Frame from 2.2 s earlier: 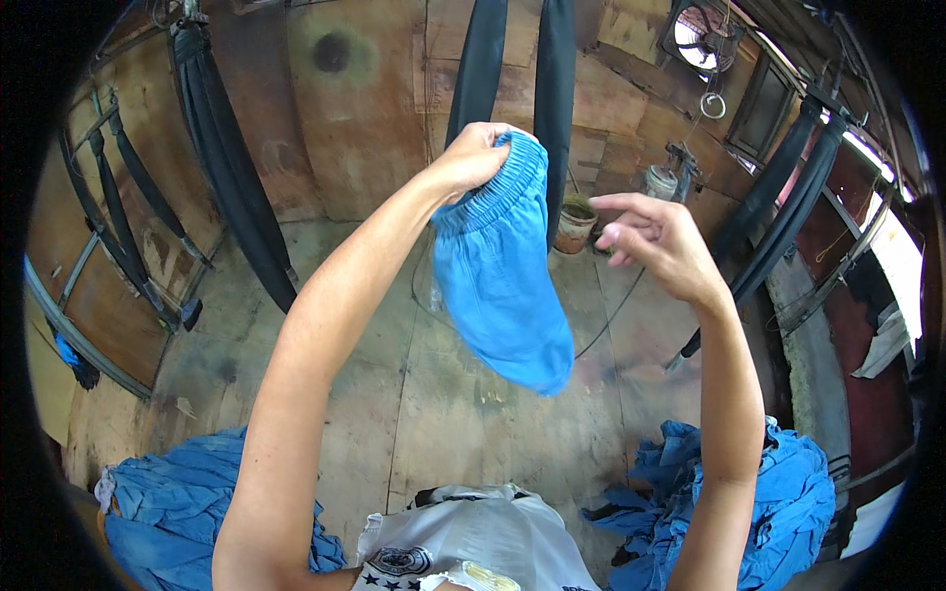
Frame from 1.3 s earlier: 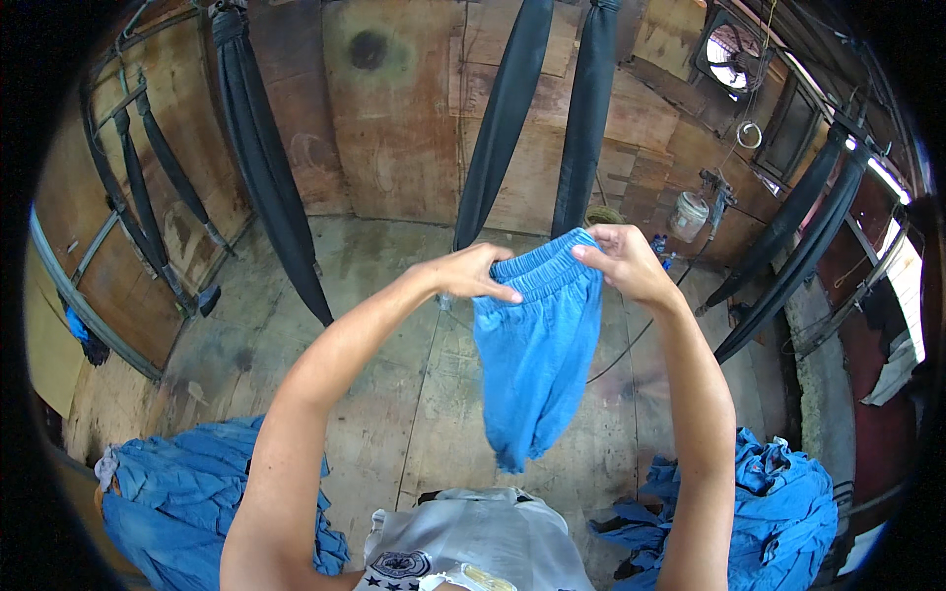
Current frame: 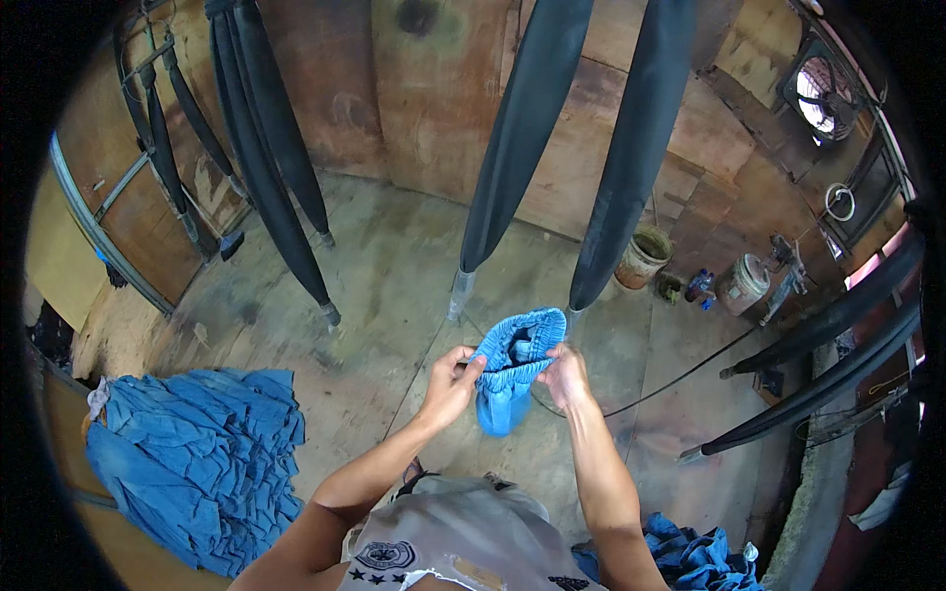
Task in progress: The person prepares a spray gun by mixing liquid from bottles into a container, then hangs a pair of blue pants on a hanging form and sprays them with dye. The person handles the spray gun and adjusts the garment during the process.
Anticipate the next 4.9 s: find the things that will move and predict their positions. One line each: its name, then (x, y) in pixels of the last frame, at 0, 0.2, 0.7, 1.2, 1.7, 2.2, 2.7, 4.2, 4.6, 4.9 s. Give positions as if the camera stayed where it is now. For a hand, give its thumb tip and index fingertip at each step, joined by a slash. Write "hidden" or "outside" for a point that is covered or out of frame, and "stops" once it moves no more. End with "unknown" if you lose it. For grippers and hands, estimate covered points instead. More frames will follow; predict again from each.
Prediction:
blue pants with elastic waistband: (511, 369) (511, 369) (494, 378) (483, 385) (486, 348) (472, 317) (490, 330) (519, 394) (505, 354) (457, 331)
left hand: (484, 360)/(485, 363) (480, 365)/(473, 358) (475, 351)/(467, 348) (465, 360)/(453, 349) (489, 306)/(478, 314) (464, 243)/(453, 262) (466, 283)/(455, 283) (503, 370)/(497, 374) (472, 339)/(467, 348) (424, 300)/(419, 305)
right hand: (545, 348)/(538, 341) (540, 355)/(530, 347) (528, 369)/(518, 346) (521, 364)/(515, 337) (523, 368)/(530, 360) (550, 313)/(562, 312) (543, 305)/(548, 296) (546, 391)/(549, 395) (546, 345)/(547, 344) (505, 325)/(504, 324)

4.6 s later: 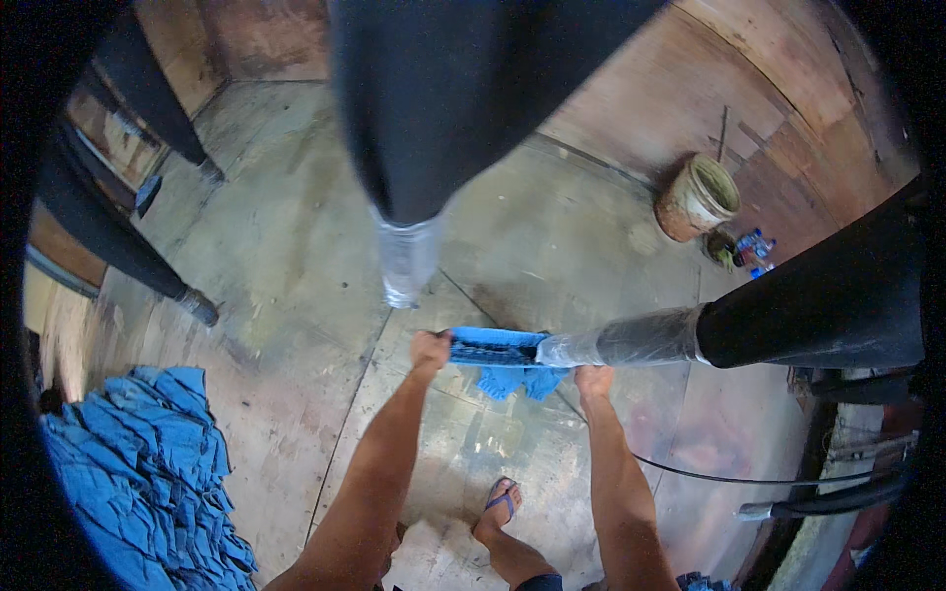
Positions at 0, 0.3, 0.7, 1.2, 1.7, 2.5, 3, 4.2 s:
blue pants with elastic waistband: (510, 359) (420, 326) (499, 325) (714, 433) hidden hidden hidden hidden
left hand: (450, 330)/(441, 342) (356, 264)/(350, 273) (370, 185)/(362, 206) (579, 68)/(540, 104) unknown
right hand: (583, 345)/(583, 341) (515, 317)/(513, 313) (680, 334)/(686, 349) (839, 377)/(840, 396) unknown

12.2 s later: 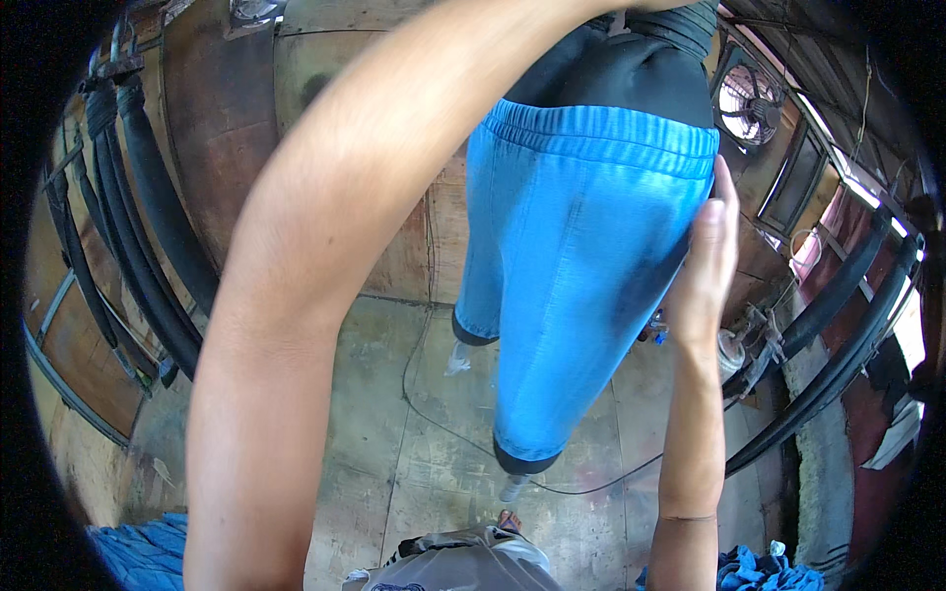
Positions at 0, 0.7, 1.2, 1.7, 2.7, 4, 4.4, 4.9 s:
blue pants with elastic waistband: (576, 259) (517, 256) (522, 252) (513, 243) (513, 273) (540, 237) (532, 246) (519, 246)
black inflatable two-legged hanging form: (584, 214) (524, 218) (523, 216) (513, 206) (520, 230) (545, 201) (533, 205) (519, 206)
metal spray gun with canister: (746, 347) (746, 347) (746, 347) (746, 347) (746, 347) (746, 347) (735, 339) (723, 330)
left hand: outside (538, 30)/outside (497, 85)/(391, 60) (477, 82)/(396, 68) (514, 34)/(473, 27) (521, 42)/(469, 36) (511, 33)/(466, 40) (495, 24)/(451, 42)
right hand: (716, 196)/(725, 160) (679, 208)/(648, 207) (658, 268)/(634, 258) (637, 266)/(612, 261) (616, 360)/(594, 360) (752, 391)/(776, 381) (740, 345)/(756, 341) (732, 328)/(749, 303)

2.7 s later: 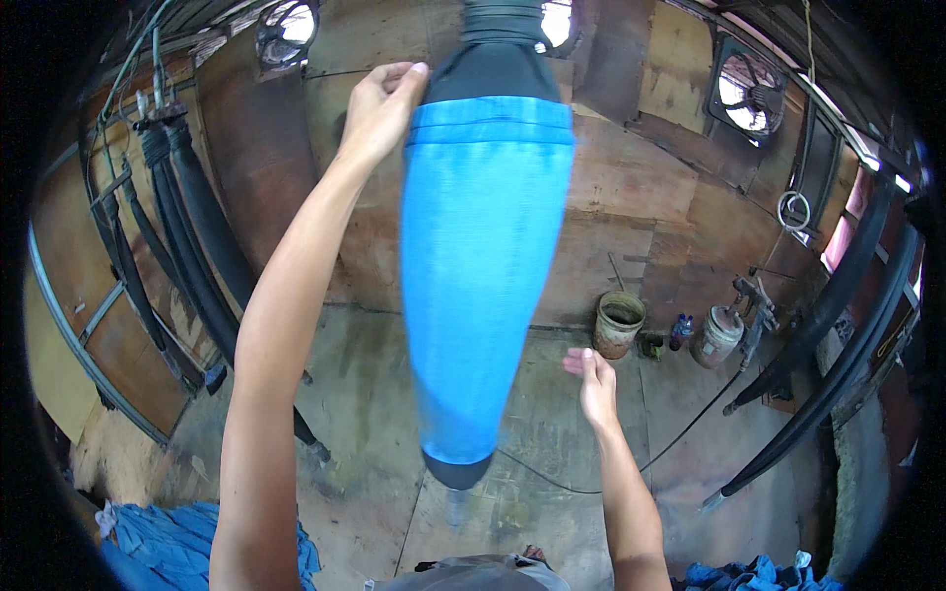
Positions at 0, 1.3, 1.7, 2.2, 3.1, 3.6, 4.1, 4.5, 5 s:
blue pants with elastic waistband: (480, 266) (507, 234) (496, 242) (484, 243) (492, 245) (485, 242) stops
black inflatable two-legged hanging form: (485, 229) (509, 203) (495, 206) (483, 208) (494, 211) (487, 206) stops
metal spray gun with canister: (735, 325) (735, 325) (725, 323) (711, 315) (759, 361) (688, 501) (721, 481) (716, 477) (671, 478)
left hand: (421, 70)/(405, 69) (428, 74)/(414, 75) (413, 71)/(406, 80) (398, 69)/(395, 84) (417, 78)/(385, 86) (481, 233)/(467, 202) (653, 537)/(662, 536) (664, 533)/(669, 532) (638, 530)/(644, 529)
right hand: (589, 348)/(573, 351) (748, 379)/(777, 367) (740, 334)/(759, 329) (729, 316)/(745, 287) (801, 330)/(774, 334) (717, 466)/(705, 464) (718, 482)/(746, 460) (714, 477)/(745, 454) (678, 475)/(709, 449)

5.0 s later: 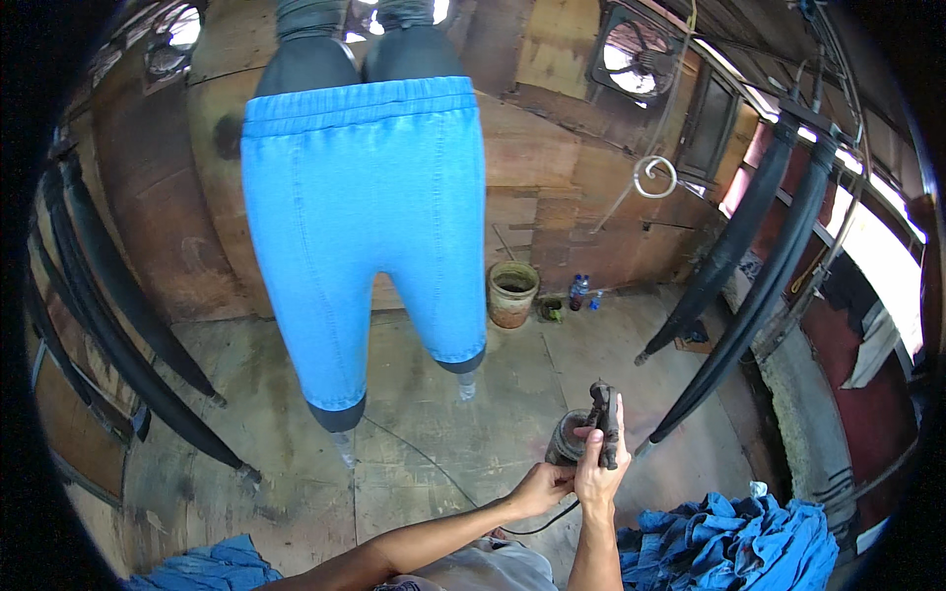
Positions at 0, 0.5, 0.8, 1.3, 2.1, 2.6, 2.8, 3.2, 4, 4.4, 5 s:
black inflatable two-legged hanging form: (367, 192) (367, 192) (367, 192) (367, 192) (373, 189) (368, 192) (367, 191) (364, 192) (376, 191) (365, 197) (346, 209)
metal spray gun with canister: (587, 430) (559, 436) (579, 444) (555, 460) (514, 350) (512, 399) (548, 353) (526, 419) (497, 465) (376, 425) (391, 459)
left hand: (574, 485)/(580, 483) (551, 489)/(559, 481) (566, 492)/(575, 482) (414, 201)/(416, 165) (400, 88)/(382, 80) (383, 86)/(369, 85) (372, 86)/(360, 85) (355, 89)/(343, 85) (288, 61)/(290, 60) (297, 83)/(283, 57) (321, 70)/(281, 59)
right hand: (595, 426)/(622, 397) (571, 433)/(602, 403) (591, 440)/(623, 412) (574, 434)/(593, 400) (535, 384)/(562, 301) (529, 400)/(529, 339) (572, 392)/(581, 313) (545, 408)/(531, 354) (507, 461)/(498, 411) (438, 467)/(443, 363) (427, 467)/(420, 392)

